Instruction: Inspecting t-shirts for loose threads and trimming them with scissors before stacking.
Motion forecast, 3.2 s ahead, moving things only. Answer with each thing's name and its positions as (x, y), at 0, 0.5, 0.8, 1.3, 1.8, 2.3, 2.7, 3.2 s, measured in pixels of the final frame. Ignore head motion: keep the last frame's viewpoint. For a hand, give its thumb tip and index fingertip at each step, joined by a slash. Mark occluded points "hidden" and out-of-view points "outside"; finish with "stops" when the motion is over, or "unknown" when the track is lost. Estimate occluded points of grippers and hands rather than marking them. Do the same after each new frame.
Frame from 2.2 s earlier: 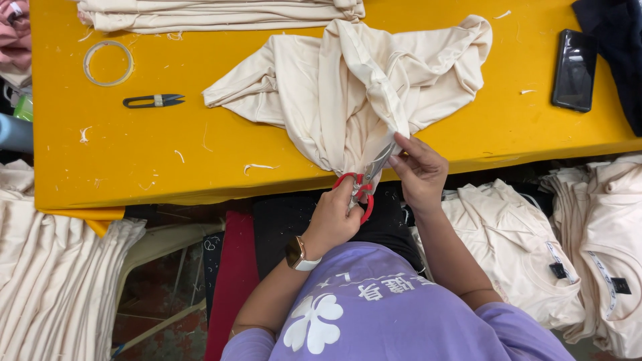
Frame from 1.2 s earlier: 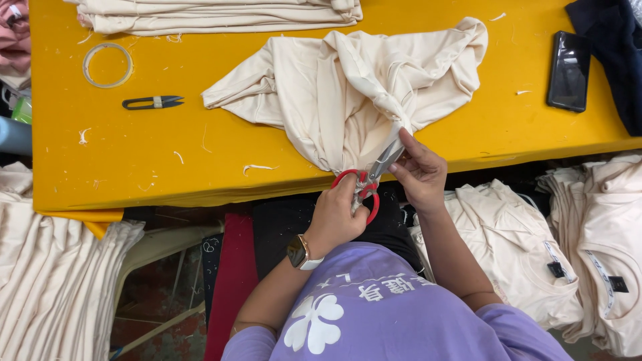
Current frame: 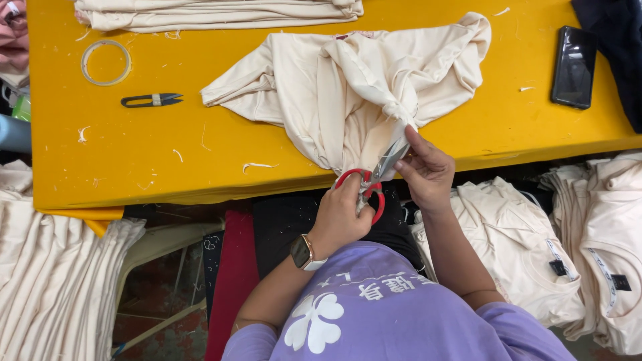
red-handled scissors: (372, 179) (369, 181) (375, 178) (344, 162) (214, 136) (350, 129) (358, 133) (343, 130)
left hand: (363, 206)/(364, 187) (359, 207)/(363, 196) (365, 205)/(367, 189) (362, 185)/(354, 159) (230, 154)/(208, 144) (360, 147)/(344, 121) (362, 150)/(352, 123) (347, 147)/(338, 127)
right hand: (396, 163)/(412, 132) (396, 160)/(413, 131) (393, 163)/(413, 128) (392, 162)/(399, 125) (410, 133)/(417, 108) (368, 157)/(382, 123) (366, 159)/(377, 130) (365, 162)/(369, 133)

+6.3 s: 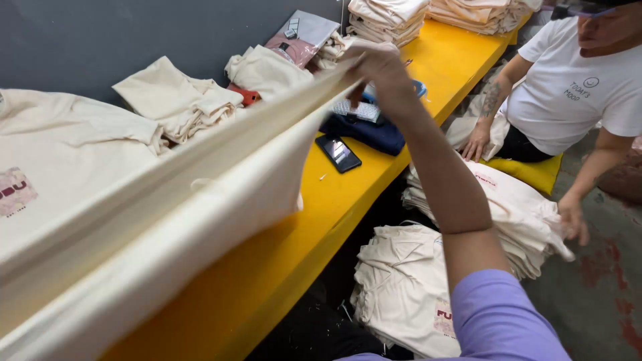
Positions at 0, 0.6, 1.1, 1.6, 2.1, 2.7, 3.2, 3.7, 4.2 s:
cream FUBU t-shirt: (181, 226) (99, 162) (132, 219) (164, 237) (165, 229) (165, 228) (170, 234) stops

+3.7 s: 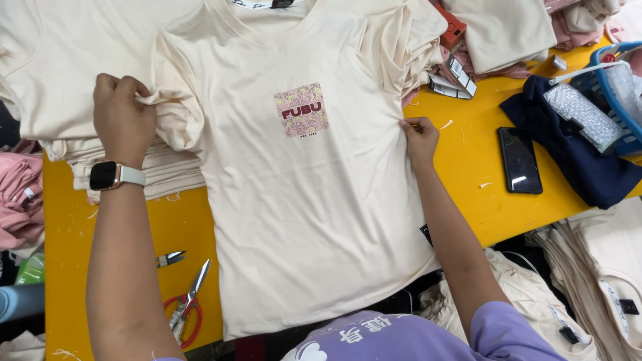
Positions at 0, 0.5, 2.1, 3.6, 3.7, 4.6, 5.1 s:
cream FUBU t-shirt: (311, 172) (314, 174) (315, 163) hidden (351, 234) (325, 176) (321, 185)
left hand: (135, 106)/(142, 94) (137, 100)/(144, 93) (163, 220)/(156, 213) unknown
right hand: (403, 122)/(405, 122) (395, 74)/(408, 60) (456, 232)/(460, 224) unknown

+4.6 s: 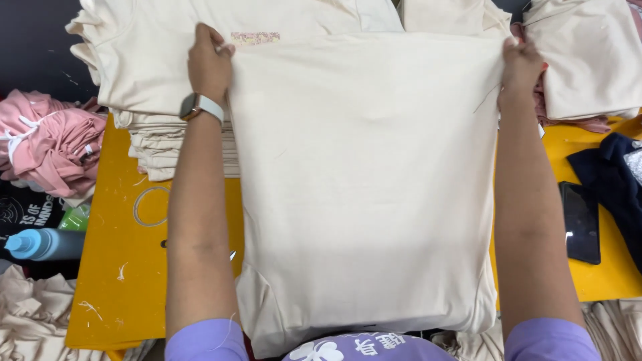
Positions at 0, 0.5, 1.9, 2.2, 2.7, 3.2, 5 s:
cream FUBU t-shirt: (363, 191) (358, 201) (365, 242) (356, 219) (358, 212) (398, 113) (240, 3)
left hand: (229, 48)/(218, 43) (233, 119)/(217, 92) (196, 290)/(198, 280) (213, 333)/(198, 329) (206, 312)/(217, 304) (197, 124)/(233, 114) outside
right hand: (510, 38)/(509, 45) (511, 105)/(518, 92) (545, 305)/(562, 312) (509, 307)/(518, 298) (489, 314)/(489, 278) (559, 144)/(515, 142) (486, 7)/(508, 12)

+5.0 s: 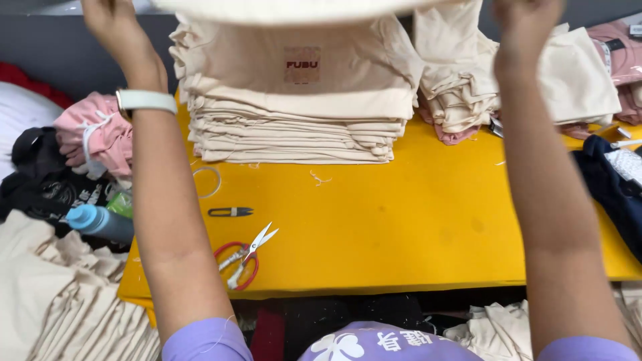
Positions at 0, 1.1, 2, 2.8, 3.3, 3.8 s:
cream FUBU t-shirt: (311, 10) (397, 240) (395, 243) (395, 245) (392, 244) (398, 241)
left hand: (136, 7)/(131, 10) (308, 270)/(314, 268) (343, 195)/(344, 190) (335, 194)/(335, 185) (333, 187)/(325, 187) (318, 239)/(314, 232)
right hand: (479, 18)/(493, 18) (547, 265)/(534, 261) (374, 186)/(372, 194) (438, 190)/(440, 184) (420, 197)/(423, 194) (482, 236)/(494, 227)

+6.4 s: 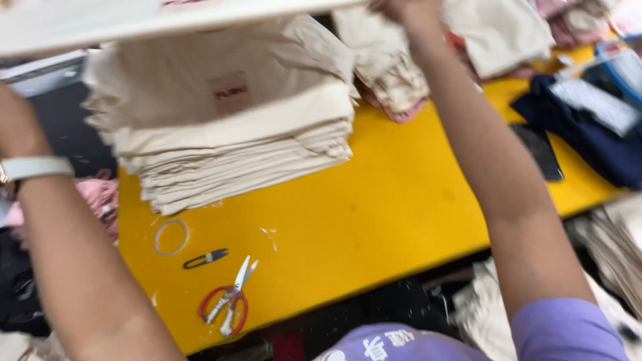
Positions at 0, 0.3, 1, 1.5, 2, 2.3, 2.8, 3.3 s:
cream FUBU t-shirt: (181, 15) (308, 82) stops
cream FUBU t-shirt: (483, 316) (483, 316) (618, 360) (602, 355) (425, 228) (366, 146) (378, 225) (370, 218)
right hand: (375, 9)/(385, 1) (441, 248)/(437, 237) (504, 330)/(507, 325) outside (625, 142)/(619, 129) (592, 89)/(580, 80) (391, 211)/(382, 190) (311, 179)/(314, 179)

